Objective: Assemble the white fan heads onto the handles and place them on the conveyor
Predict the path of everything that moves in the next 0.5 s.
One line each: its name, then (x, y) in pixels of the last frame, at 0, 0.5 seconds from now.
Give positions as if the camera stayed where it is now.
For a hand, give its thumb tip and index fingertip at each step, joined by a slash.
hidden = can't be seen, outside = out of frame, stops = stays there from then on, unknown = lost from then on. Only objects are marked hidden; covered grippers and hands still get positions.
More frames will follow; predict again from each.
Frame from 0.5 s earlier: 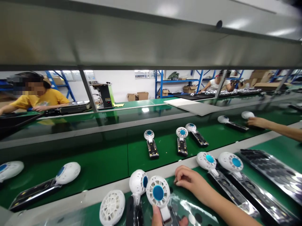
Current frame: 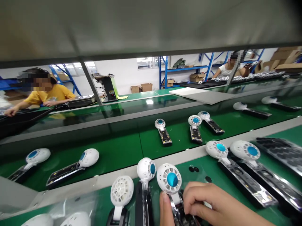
right hand: (188, 205)/(188, 217) (192, 215)/(188, 217)

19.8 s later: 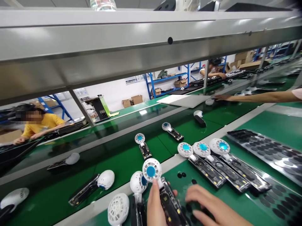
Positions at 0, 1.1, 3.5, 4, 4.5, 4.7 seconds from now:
handheld fan with white head and black handle: (163, 193) (174, 202) (170, 140) stops
handheld fan with white head and black handle: (143, 146) (143, 146) (164, 187) (162, 206) stops
left hand: (155, 176)/(166, 181) (166, 197)/(168, 196) (150, 192)/(159, 179) (151, 186)/(175, 201) unknown
right hand: (194, 210)/(183, 203) (181, 212)/(179, 221) (179, 198)/(168, 181) (187, 209)/(182, 211) (182, 216)/(180, 221) (181, 219)/(177, 224)

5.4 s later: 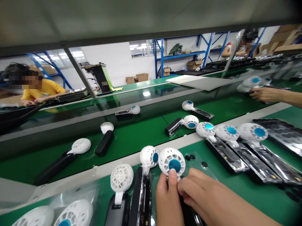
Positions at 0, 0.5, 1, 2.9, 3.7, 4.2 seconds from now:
handheld fan with white head and black handle: (178, 185) (176, 183) (176, 183) (189, 102) stops
handheld fan with white head and black handle: (181, 125) (181, 125) (181, 125) (199, 106) (183, 144) (167, 181)
left hand: (172, 166)/(178, 176) (169, 161)/(174, 166) (168, 162)/(174, 165) unknown
right hand: (189, 195)/(178, 202) (186, 191)/(182, 203) (184, 190)/(182, 197) (218, 106)/(218, 108) (206, 189)/(198, 192) (194, 194)/(186, 194)

